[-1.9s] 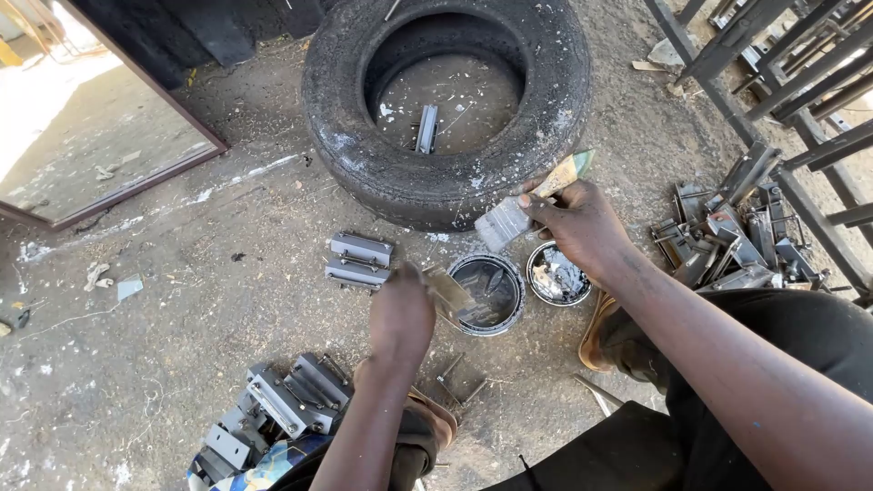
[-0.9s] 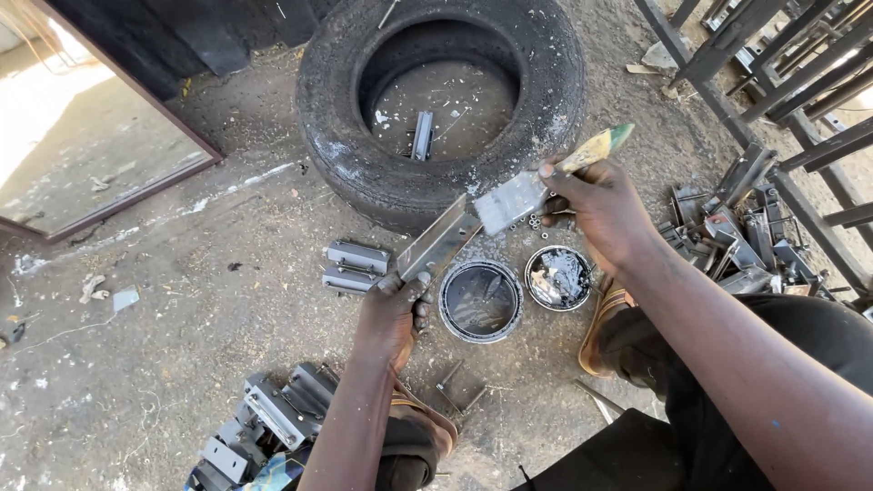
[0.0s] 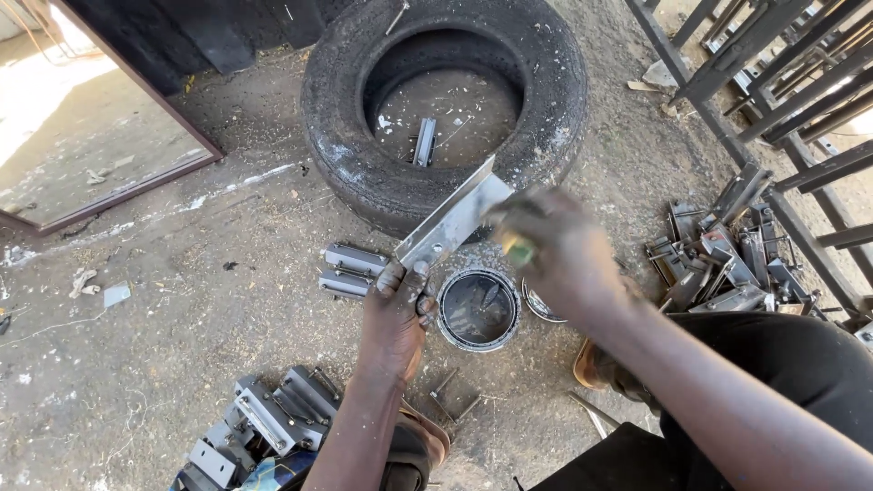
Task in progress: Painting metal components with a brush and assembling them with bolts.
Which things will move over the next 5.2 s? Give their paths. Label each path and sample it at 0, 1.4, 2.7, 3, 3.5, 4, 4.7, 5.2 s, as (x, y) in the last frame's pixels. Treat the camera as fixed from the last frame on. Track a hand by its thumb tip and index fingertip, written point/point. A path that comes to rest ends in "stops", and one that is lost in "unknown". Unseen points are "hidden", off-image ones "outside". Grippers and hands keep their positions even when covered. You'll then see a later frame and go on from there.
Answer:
paintbrush with green-tipped handle: (505, 225) (513, 233) (520, 224) (531, 192) (544, 188) (550, 186) (505, 215) (533, 187)
metal angle bracket with holes: (450, 218) (460, 247) (460, 250) (450, 233) (444, 232) (441, 236) (471, 258) (453, 238)
left hand: (428, 262)/(427, 266) (426, 268)/(433, 286) (406, 277)/(421, 273) (398, 277)/(416, 280) (395, 265)/(414, 276) (397, 269)/(410, 271) (422, 282)/(435, 301) (402, 260)/(423, 267)
right hand: (511, 235)/(496, 236) (507, 241)/(495, 231) (515, 234)/(506, 221) (508, 241)/(498, 231) (540, 201)/(534, 190) (552, 214)/(542, 200) (504, 229)/(490, 210) (527, 202)/(526, 195)

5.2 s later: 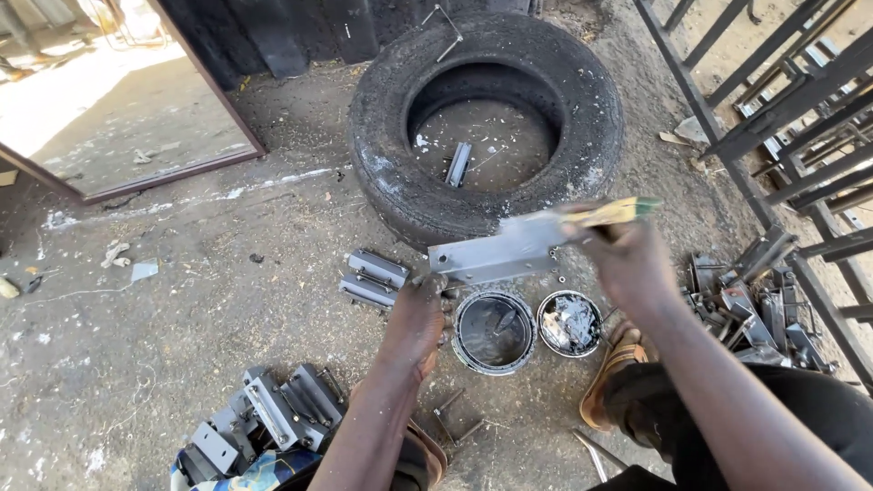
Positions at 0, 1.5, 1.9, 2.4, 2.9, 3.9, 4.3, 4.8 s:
paintbrush with green-tipped handle: (576, 220) (642, 178) (630, 220) (519, 267) (533, 264) (522, 277) (559, 231) (521, 267)
metal angle bracket with holes: (491, 258) (484, 219) (492, 253) (491, 284) (477, 268) (489, 273) stops
left hand: (441, 272)/(458, 282) (442, 270)/(456, 304) (454, 285)/(467, 287) (468, 299)/(469, 311) (444, 286)/(449, 307) (465, 292)/(477, 309) (465, 289)/(474, 307) (454, 272)/(467, 284)
right hand: (569, 233)/(567, 226) (624, 188)/(622, 173) (607, 231)/(606, 212) (520, 271)/(511, 259) (530, 278)/(519, 262) (517, 285)/(509, 280) (548, 256)/(549, 244) (526, 278)/(519, 265)

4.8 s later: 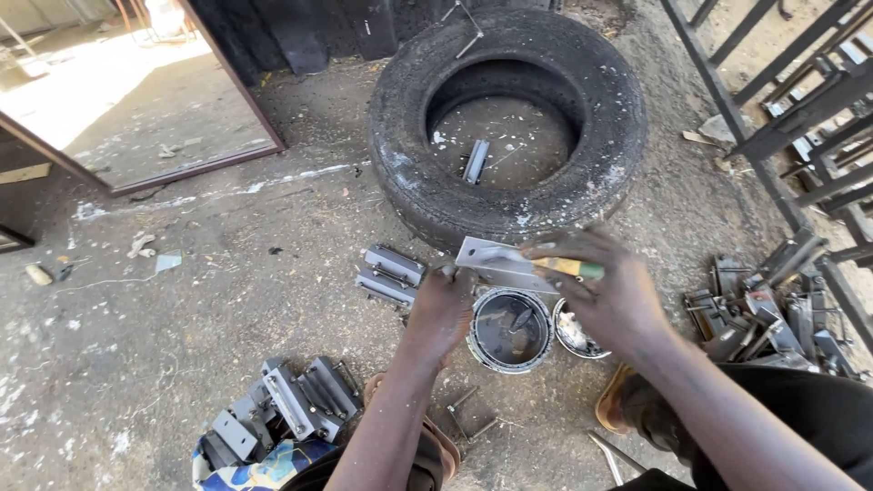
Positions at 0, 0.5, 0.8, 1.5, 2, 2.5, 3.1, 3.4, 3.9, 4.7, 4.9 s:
paintbrush with green-tipped handle: (543, 263) (545, 256) (555, 250) (551, 235) (608, 217) (624, 223) (653, 202) (598, 224) (617, 222) (600, 253) (607, 234)
metal angle bracket with holes: (507, 266) (517, 274) (520, 275) (536, 277) (508, 246) (523, 254) (538, 269) (524, 276) (537, 282) (518, 273) (517, 276)
left hand: (474, 267)/(486, 280) (480, 285)/(491, 305) (483, 287)/(489, 305) (496, 293)/(509, 310) (450, 260)/(456, 273) (484, 279)/(483, 294) (479, 293)/(474, 264) (473, 298)/(473, 266) (488, 302)/(482, 271) (473, 299)/(470, 278) (470, 298)/(465, 270)
right hand: (547, 274)/(540, 261) (550, 259)/(549, 245) (552, 269)/(551, 253) (547, 261)/(549, 240) (593, 227)/(581, 218) (611, 236)/(609, 225) (635, 213)/(632, 217) (584, 228)/(570, 235) (614, 216)/(610, 217) (592, 258)/(579, 256) (618, 235)/(603, 232)

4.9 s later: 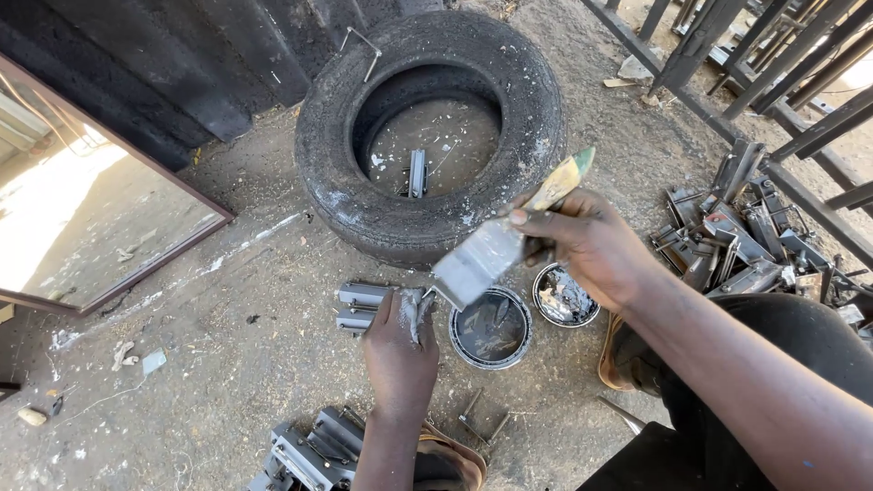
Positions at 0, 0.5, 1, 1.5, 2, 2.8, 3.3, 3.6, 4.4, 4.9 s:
paintbrush with green-tipped handle: (516, 225) (495, 251) (499, 254) (497, 252) (545, 206) (589, 195) (504, 241) (453, 335) (457, 328) (469, 318)
metal angle bracket with holes: (460, 284) (440, 290) (430, 276) (431, 275) (457, 283) (433, 275) (429, 269) (456, 298) (454, 295) (443, 299)
left hand: (422, 320)/(408, 295) (401, 318)/(407, 309) (379, 303)/(390, 301) (385, 299)/(392, 294) (398, 312)/(398, 296) (375, 307)/(384, 319) (393, 316)/(411, 310) (430, 327)/(443, 325) (456, 344)/(468, 346) (460, 335)/(450, 324)
right hand: (525, 223)/(511, 225) (503, 250)/(491, 244) (508, 271)/(488, 254) (499, 264)/(480, 253) (529, 216)/(526, 221) (569, 204)/(574, 216) (527, 271)/(514, 253) (470, 330)/(468, 326) (470, 319)/(464, 314) (491, 320)/(487, 315)

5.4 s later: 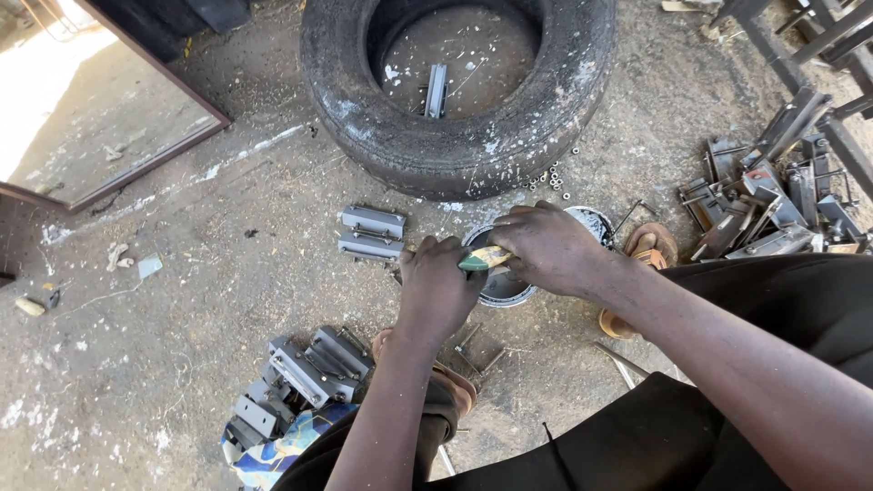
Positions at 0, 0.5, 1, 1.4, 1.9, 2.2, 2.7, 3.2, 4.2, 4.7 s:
paintbrush with green-tipped handle: (494, 256) (597, 230) (579, 248) stops
metal angle bracket with holes: (448, 232) (435, 234) (404, 210) (400, 194) (406, 204) (414, 216) (440, 225) (432, 224) stops
metal plate with two long bolts: (479, 351) (479, 351) (479, 351) (474, 345) (459, 296) (477, 206) (453, 194) (431, 208) (429, 209) (434, 202)
left hand: (482, 273)/(472, 266) (406, 259)/(408, 267) (370, 237)/(386, 244) (369, 231)/(386, 235) (364, 232)/(369, 226) (362, 230)/(341, 232) (389, 227)/(384, 228) (377, 224)/(373, 218) (380, 219)/(383, 214) (383, 224)/(401, 241)
right hand: (510, 263)/(503, 256) (594, 217)/(607, 221) (522, 365)/(534, 363) (478, 362)/(479, 363) (504, 317)/(479, 314) (510, 201)/(522, 220) (489, 189)/(506, 209) (458, 204)/(487, 211) (454, 206)/(492, 211) (444, 207)/(489, 204)

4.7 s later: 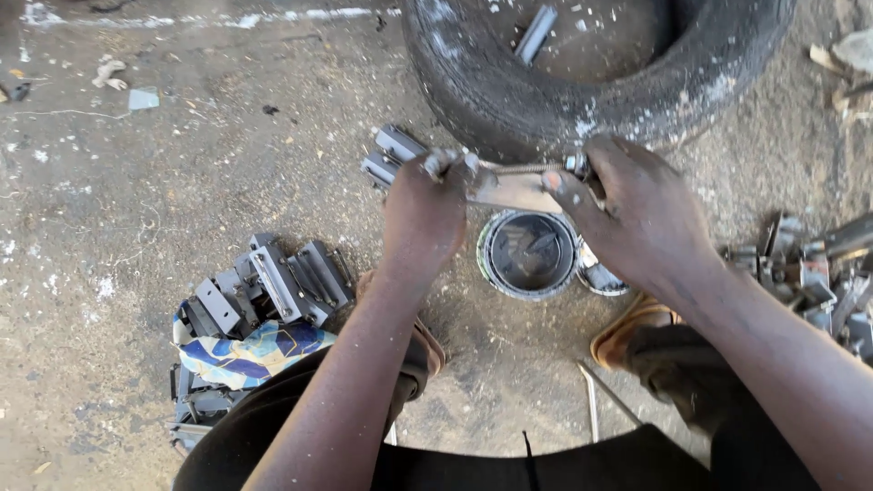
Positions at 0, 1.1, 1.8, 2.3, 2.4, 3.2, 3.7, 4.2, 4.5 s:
metal angle bracket with holes: (514, 190) (514, 177) (520, 186) (510, 175) (520, 172) (551, 147) (530, 153) (479, 156) (489, 164)
metal plate with two long bolts: (559, 168) (561, 162) (555, 166) (541, 205) (552, 190) (580, 211) (574, 215) (657, 128) (668, 146)
left hand: (461, 165)/(473, 192) (461, 153)/(462, 187) (467, 156)/(478, 186) (443, 150)/(451, 158) (455, 149)/(456, 156) (511, 139)/(517, 146) (459, 140)/(480, 145) (400, 137)/(414, 157) (417, 140)/(433, 148)
right hand: (556, 177)/(599, 194) (535, 159)/(598, 188) (531, 186)/(551, 140) (571, 226)/(547, 211) (581, 217)/(564, 194) (585, 185)/(566, 191) (590, 187)/(567, 187) (719, 203)/(672, 108) (697, 183)/(664, 169)

